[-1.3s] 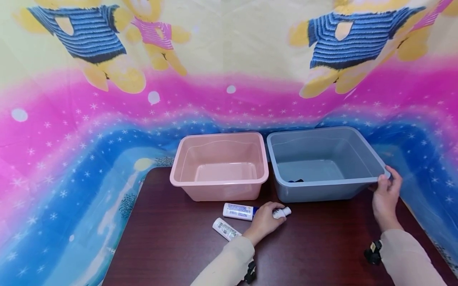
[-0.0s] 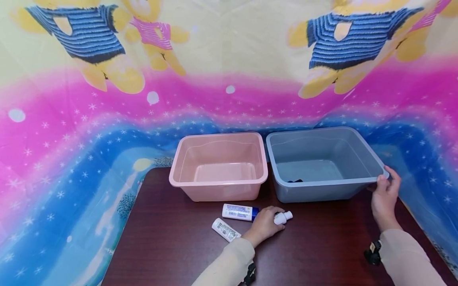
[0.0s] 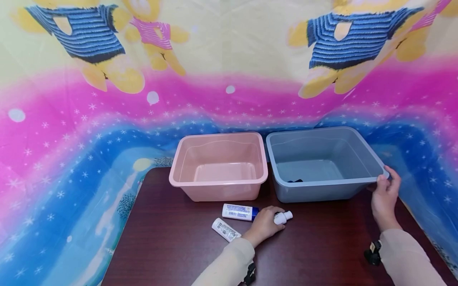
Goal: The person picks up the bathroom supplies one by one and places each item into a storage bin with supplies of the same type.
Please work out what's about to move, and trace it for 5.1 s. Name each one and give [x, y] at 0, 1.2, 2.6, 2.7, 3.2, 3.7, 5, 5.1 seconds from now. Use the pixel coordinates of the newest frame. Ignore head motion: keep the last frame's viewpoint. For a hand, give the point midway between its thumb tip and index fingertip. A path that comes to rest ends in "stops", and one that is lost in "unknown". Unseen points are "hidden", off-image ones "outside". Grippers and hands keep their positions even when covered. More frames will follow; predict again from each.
small white bottle with white cap: [281, 218] [286, 213] [288, 215] [289, 214] [293, 212] [296, 211] [301, 205] [301, 205]
left hand: [288, 220] [293, 213] [297, 215] [297, 214] [301, 213] [304, 212] [309, 206] [309, 206]

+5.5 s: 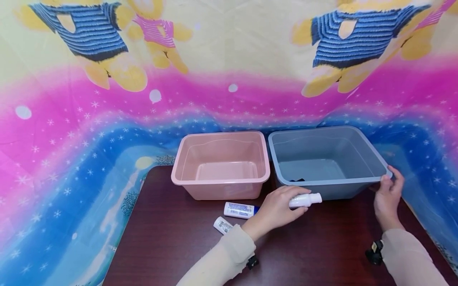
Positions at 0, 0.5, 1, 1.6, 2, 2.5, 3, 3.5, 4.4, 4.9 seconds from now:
small white bottle with white cap: [304, 200] [305, 198] [307, 194] [307, 185] [306, 181] [308, 179] [311, 177] [314, 175] [315, 172] [314, 169]
left hand: [312, 201] [314, 198] [315, 194] [315, 185] [315, 183] [317, 180] [319, 178] [323, 176] [324, 173] [322, 170]

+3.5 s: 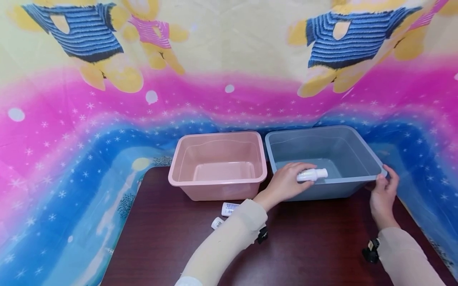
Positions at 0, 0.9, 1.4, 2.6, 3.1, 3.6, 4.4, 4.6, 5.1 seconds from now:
left hand: [319, 176] [320, 172] [318, 169] [319, 170] [319, 171] [320, 171] [316, 182] [311, 186] [304, 196]

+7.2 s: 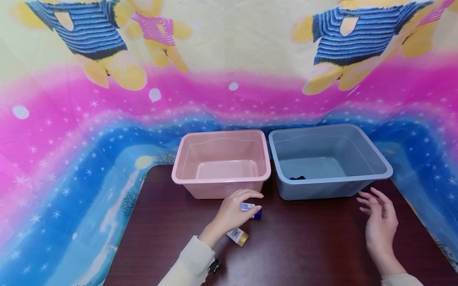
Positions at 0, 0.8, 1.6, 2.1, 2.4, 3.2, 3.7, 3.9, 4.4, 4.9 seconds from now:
left hand: [264, 203] [254, 208] [242, 213] [234, 213] [233, 216] [230, 220] [228, 220] stops
right hand: [375, 193] [345, 196] [317, 200] [304, 198] [295, 198] [278, 189] [271, 184] [270, 181] [268, 176] [267, 171]

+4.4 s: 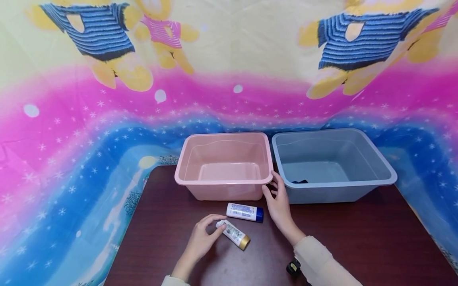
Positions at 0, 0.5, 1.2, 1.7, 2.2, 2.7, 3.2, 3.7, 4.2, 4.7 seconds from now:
left hand: [228, 223] [228, 223] [229, 226] [229, 227] [226, 225] [226, 225] [229, 227] [232, 228] [237, 231] [239, 235]

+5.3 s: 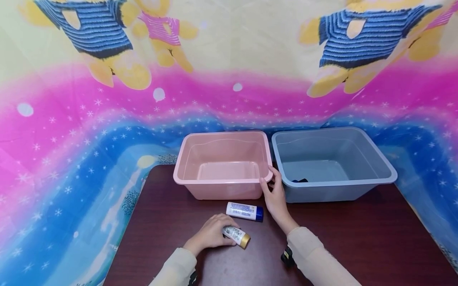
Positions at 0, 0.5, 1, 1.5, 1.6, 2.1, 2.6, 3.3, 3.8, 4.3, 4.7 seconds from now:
white bottle with gold cap: [233, 234] [233, 233] [232, 232] [232, 231] [232, 230] [231, 229] [231, 227] [229, 223] [230, 217] [229, 210] [228, 204]
left hand: [240, 237] [240, 236] [239, 235] [240, 233] [239, 233] [239, 231] [239, 227] [235, 224] [236, 219] [236, 211] [234, 205]

